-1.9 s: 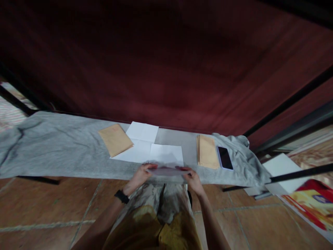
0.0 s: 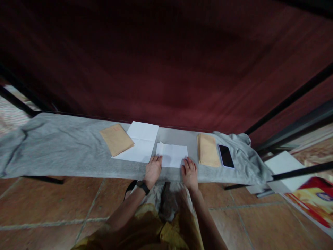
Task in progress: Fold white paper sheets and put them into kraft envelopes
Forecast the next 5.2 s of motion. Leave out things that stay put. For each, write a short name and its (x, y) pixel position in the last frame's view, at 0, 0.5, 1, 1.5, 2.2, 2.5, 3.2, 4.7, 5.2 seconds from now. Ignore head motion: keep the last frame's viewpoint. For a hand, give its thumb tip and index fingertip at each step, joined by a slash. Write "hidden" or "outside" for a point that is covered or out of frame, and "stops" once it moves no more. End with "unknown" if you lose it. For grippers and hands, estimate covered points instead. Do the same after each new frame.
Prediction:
left hand: (159, 163)/(162, 158) (163, 166)/(169, 158) (168, 169)/(173, 160) (168, 169)/(172, 159) (168, 170)/(167, 160) (167, 170)/(163, 159) (169, 170)/(168, 159) (168, 170)/(170, 159) (165, 169)/(163, 158)
right hand: (184, 168)/(183, 161) (181, 169)/(179, 159) (171, 167)/(170, 159) (171, 168)/(171, 159) (174, 169)/(177, 160) (179, 169)/(183, 161) (181, 170)/(185, 161) (173, 168)/(175, 159) (179, 168)/(182, 160)

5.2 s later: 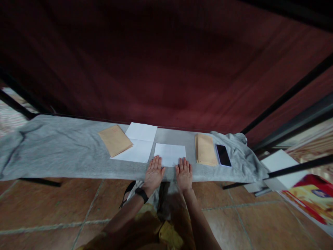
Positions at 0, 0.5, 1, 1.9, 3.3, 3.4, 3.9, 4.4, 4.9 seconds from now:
left hand: (163, 168)/(161, 158) (166, 166)/(163, 157) (172, 164)/(173, 157) (169, 162)/(170, 154) (166, 160)/(163, 151) (166, 160)/(163, 151) (166, 160)/(164, 151) (172, 160)/(173, 153) (172, 161)/(172, 153)
right hand: (177, 167)/(181, 159) (179, 168)/(183, 160) (179, 164)/(182, 158) (173, 161)/(175, 154) (185, 163)/(187, 156) (181, 161)/(184, 154) (173, 160)/(173, 153) (174, 161)/(174, 153) (179, 160)/(182, 153)

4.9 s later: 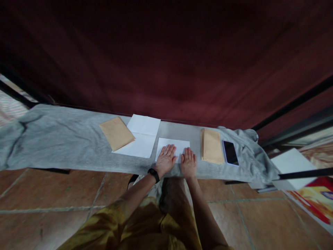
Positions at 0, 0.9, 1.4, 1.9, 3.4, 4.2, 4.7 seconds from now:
right hand: (183, 156)/(186, 149) (183, 155)/(183, 148) (176, 153)/(175, 147) (176, 154)/(176, 146) (180, 154)/(182, 146) (175, 151)/(176, 145) (172, 150)/(171, 143)

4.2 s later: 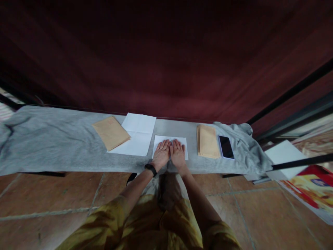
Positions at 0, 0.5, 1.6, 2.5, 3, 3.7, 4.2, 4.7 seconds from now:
left hand: (169, 151)/(171, 144) (168, 152)/(172, 144) (164, 150)/(161, 141) (175, 150)/(174, 142) (174, 146)/(173, 139) (170, 146)/(172, 139) (169, 144)/(169, 137) (167, 145)/(164, 138)
right hand: (172, 148)/(172, 142) (168, 147)/(168, 141) (179, 151)/(181, 145) (181, 152)/(183, 145) (181, 152)/(184, 145) (174, 146)/(173, 140) (174, 144)/(174, 138) (180, 145)/(182, 139)

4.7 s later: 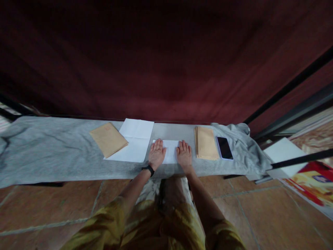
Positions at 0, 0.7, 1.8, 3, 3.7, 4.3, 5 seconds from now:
left hand: (165, 149)/(162, 141) (163, 155)/(159, 147) (170, 167)/(172, 158) (161, 169)/(158, 159) (170, 170)/(169, 159) (166, 170)/(169, 161) unknown
right hand: (178, 149)/(180, 142) (183, 154)/(186, 148) (173, 165)/(174, 156) (180, 170)/(183, 161) (181, 171)/(183, 161) (159, 175)/(157, 166) (151, 181)/(148, 180)

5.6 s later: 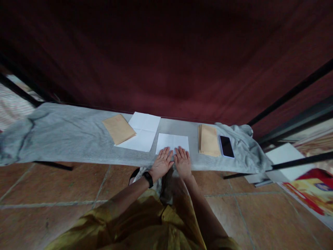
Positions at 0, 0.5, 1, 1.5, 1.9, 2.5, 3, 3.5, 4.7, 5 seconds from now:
white paper sheet: (173, 144) (173, 142) (174, 143) (174, 142) (174, 143) (173, 144) (173, 145) (172, 145) (172, 137) (169, 142)
left hand: (172, 162)/(172, 152) (176, 155)/(176, 148) (178, 146)/(176, 139) (178, 144)/(176, 137) (174, 147)/(172, 139) (168, 156)/(167, 147) (165, 159)/(162, 149) (164, 160)/(161, 150) (167, 142)/(171, 140) (165, 147)/(167, 146)
right hand: (176, 156)/(175, 149) (177, 156)/(177, 148) (176, 155)/(177, 148) (176, 155)/(177, 148) (176, 156)/(177, 148) (177, 156)/(179, 148) (180, 159)/(185, 151) (187, 156)/(189, 150) (187, 149)/(188, 144) (184, 154)/(186, 150)

